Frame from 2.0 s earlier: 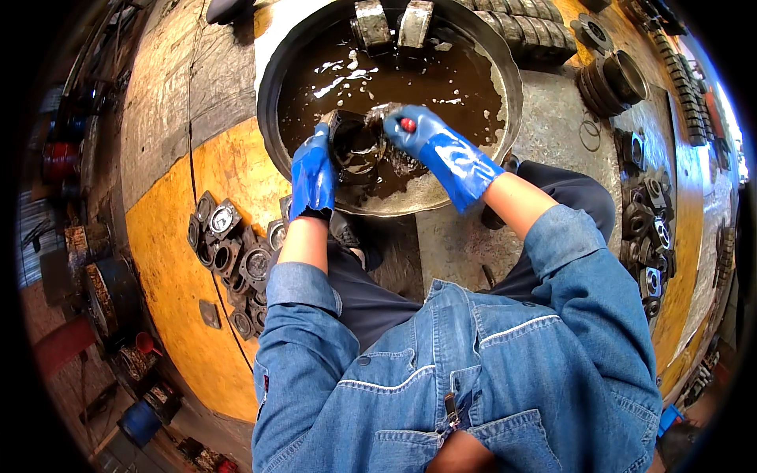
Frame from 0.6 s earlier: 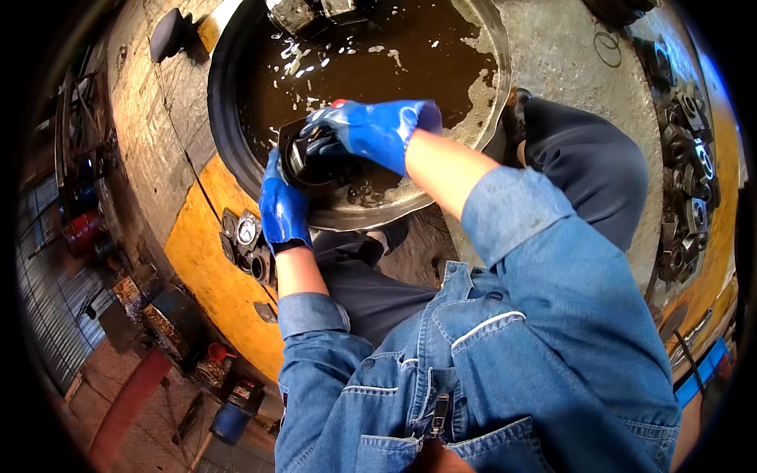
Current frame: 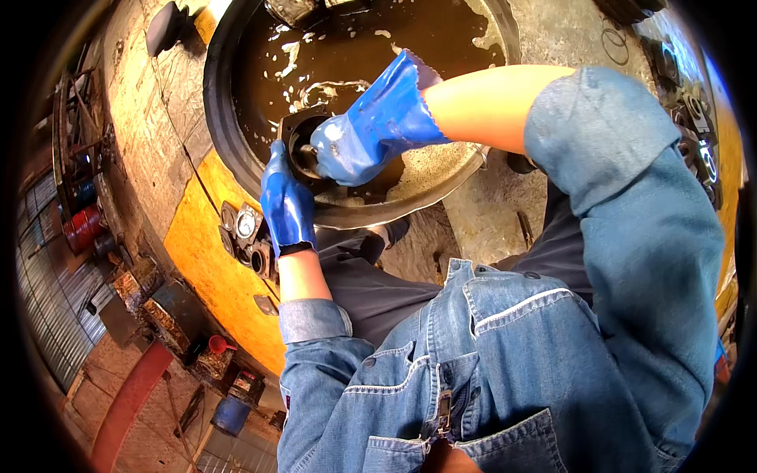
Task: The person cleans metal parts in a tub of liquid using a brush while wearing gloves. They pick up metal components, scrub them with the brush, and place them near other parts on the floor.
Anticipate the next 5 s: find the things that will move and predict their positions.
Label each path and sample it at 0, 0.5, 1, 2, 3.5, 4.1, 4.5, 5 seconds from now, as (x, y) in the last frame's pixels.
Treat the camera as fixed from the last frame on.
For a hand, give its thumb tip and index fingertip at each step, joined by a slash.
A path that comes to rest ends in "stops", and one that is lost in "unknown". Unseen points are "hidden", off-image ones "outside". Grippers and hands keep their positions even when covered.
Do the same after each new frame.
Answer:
brush with red-tipped handle: (310, 154) (315, 151) (336, 128) (308, 145) (313, 159) (325, 136) (333, 122) (333, 126)
left hand: (299, 151)/(294, 133) (293, 155)/(290, 139) (297, 163)/(286, 141) (279, 142)/(303, 137) (279, 143)/(299, 138) (280, 138)/(305, 131) (296, 146)/(302, 133) (291, 141)/(301, 140)
right hand: (348, 173)/(354, 159) (333, 158)/(330, 156) (335, 123)/(330, 116) (331, 167)/(333, 160) (356, 177)/(347, 151) (338, 164)/(330, 155) (330, 142)/(330, 136) (324, 139)/(326, 129)

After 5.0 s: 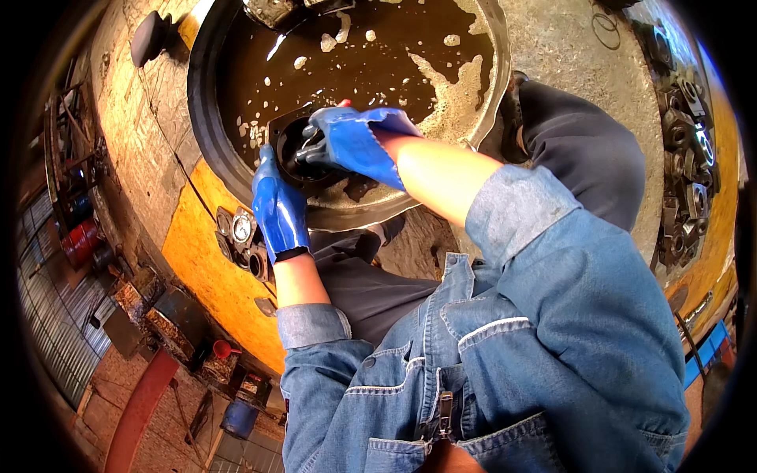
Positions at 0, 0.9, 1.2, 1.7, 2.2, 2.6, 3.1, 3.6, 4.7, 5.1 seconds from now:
square metal bearing housing: (302, 149) (298, 149) (296, 150) (303, 149) (301, 154) (295, 152) (303, 152) (296, 153) (304, 148) (306, 133)
brush with red-tipped handle: (319, 128) (324, 160) (306, 166) (326, 120) (295, 147) (326, 163) (303, 131) (313, 137) (315, 139) (337, 142)
left hand: (277, 146)/(289, 144) (280, 153)/(284, 138) (266, 145)/(290, 136) (281, 152)/(286, 147) (268, 148)/(288, 141) (290, 163)/(279, 142) (278, 153)/(286, 144) (299, 176)/(279, 149) (277, 136)/(294, 136) (285, 130)/(298, 131)
right hand: (311, 141)/(313, 131) (320, 159)/(323, 149) (324, 167)/(323, 156) (311, 143)/(316, 121) (311, 159)/(321, 147) (314, 165)/(314, 151) (311, 156)/(318, 149) (305, 155)/(306, 145) (324, 152)/(315, 146) (345, 146)/(322, 141)

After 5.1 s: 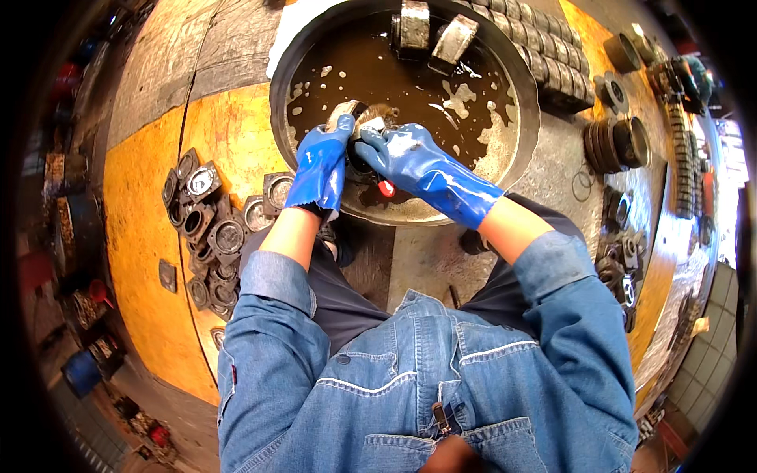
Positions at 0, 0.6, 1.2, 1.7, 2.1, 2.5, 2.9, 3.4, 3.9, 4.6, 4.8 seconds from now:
square metal bearing housing: (355, 132) (358, 131) (366, 128) (363, 130) (368, 127) (367, 129) (366, 130) (365, 126) (363, 129) (367, 128) (374, 129)
brush with red-tipped handle: (377, 154) (395, 123) (385, 144) (395, 133) (393, 137) (396, 132) (401, 138) (391, 139) (401, 132) (429, 147) (423, 169)
left hand: (349, 117)/(346, 127) (353, 118)/(354, 121) (367, 121)/(345, 125) (371, 122)/(348, 127) (374, 121)/(349, 128) (371, 120)/(352, 130) (372, 119)/(348, 129) (373, 118)/(354, 128) (372, 121)/(353, 129) (381, 143)/(343, 128) (384, 148)/(350, 130)
right hand: (382, 160)/(366, 146) (386, 122)/(386, 126) (393, 149)/(385, 137) (390, 144)/(398, 140) (384, 153)/(393, 147) (391, 137)/(380, 123) (392, 150)/(397, 145) (394, 150)/(394, 138) (392, 143)/(400, 137) (417, 142)/(416, 144) (420, 169)/(415, 167)

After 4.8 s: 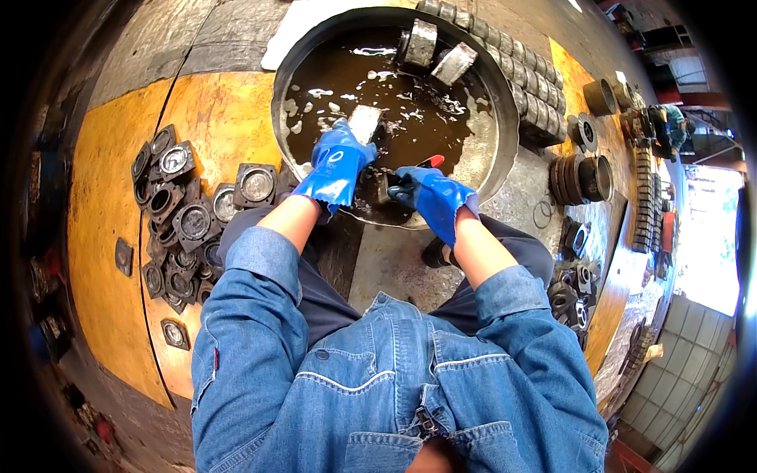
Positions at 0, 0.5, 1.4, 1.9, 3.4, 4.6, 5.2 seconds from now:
square metal bearing housing: (364, 132) (392, 143) (378, 150) (377, 153) (373, 150) (380, 155) (390, 163)
brush with red-tipped handle: (406, 177) (446, 145) (441, 136) (432, 126) (422, 166) (443, 131) (418, 134)
left hand: (372, 152)/(341, 130) (373, 166)/(371, 132) (346, 94)/(358, 103) (338, 79)/(351, 89) (352, 105)/(368, 124) (400, 150)/(394, 150) (399, 182)/(375, 168)
right hand: (403, 177)/(398, 174) (445, 134)/(438, 133) (437, 127)/(428, 127) (423, 121)/(425, 131) (400, 155)/(391, 146) (437, 122)/(427, 124) (407, 134)/(407, 143)

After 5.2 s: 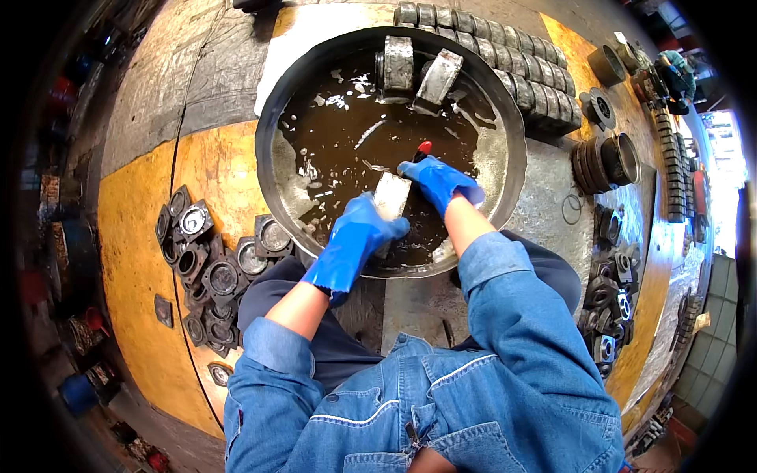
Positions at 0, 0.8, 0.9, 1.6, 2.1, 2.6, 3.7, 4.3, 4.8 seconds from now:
square metal bearing housing: (389, 203) (394, 194) (394, 192) (353, 188) stops
brush with red-tipped handle: (416, 160) (426, 167) (430, 166) (410, 159) (407, 165) (368, 210) (393, 180) (374, 186) (397, 182)
left hand: (401, 224)/(377, 210) (409, 213)/(393, 202) (408, 209)/(393, 198) (347, 184)/(344, 177) (343, 182)/(343, 177) (324, 173)/(325, 172) (334, 160)/(342, 176) (339, 175)/(339, 172) (330, 165)/(342, 181)
right hand: (404, 164)/(408, 171) (415, 166)/(421, 173) (418, 166)/(421, 172) (399, 148)/(404, 159) (402, 160)/(404, 165) (350, 205)/(347, 200) (390, 175)/(383, 176) (373, 187)/(374, 183) (393, 190)/(389, 186)

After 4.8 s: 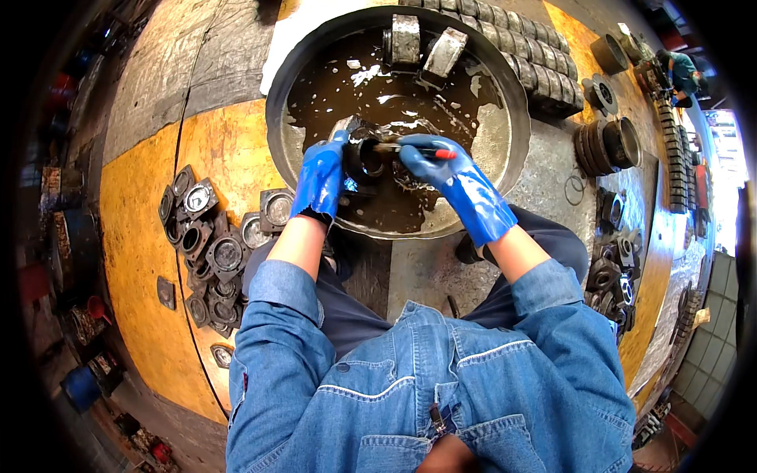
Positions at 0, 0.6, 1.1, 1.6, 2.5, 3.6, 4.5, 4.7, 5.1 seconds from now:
square metal bearing housing: (360, 151) (364, 151) (360, 153) (360, 151) (363, 148) (363, 154) (387, 160) (404, 165) (416, 150)
brush with red-tipped handle: (407, 149) (424, 141) (420, 164) (436, 160) (422, 165) (397, 153) (425, 159) (438, 162) (470, 154)
left hand: (341, 131)/(352, 149) (345, 127)/(352, 147) (343, 132)/(348, 141) (342, 127)/(350, 149) (342, 148)/(346, 132) (349, 127)/(358, 142) (406, 138)/(387, 131) (429, 152)/(394, 131) (418, 175)/(397, 130)
right hand: (402, 157)/(398, 153) (415, 136)/(410, 135) (413, 156)/(411, 166) (417, 153)/(418, 157) (410, 162)/(410, 171) (395, 154)/(383, 144) (419, 146)/(412, 149) (429, 149)/(420, 155) (455, 144)/(450, 151)

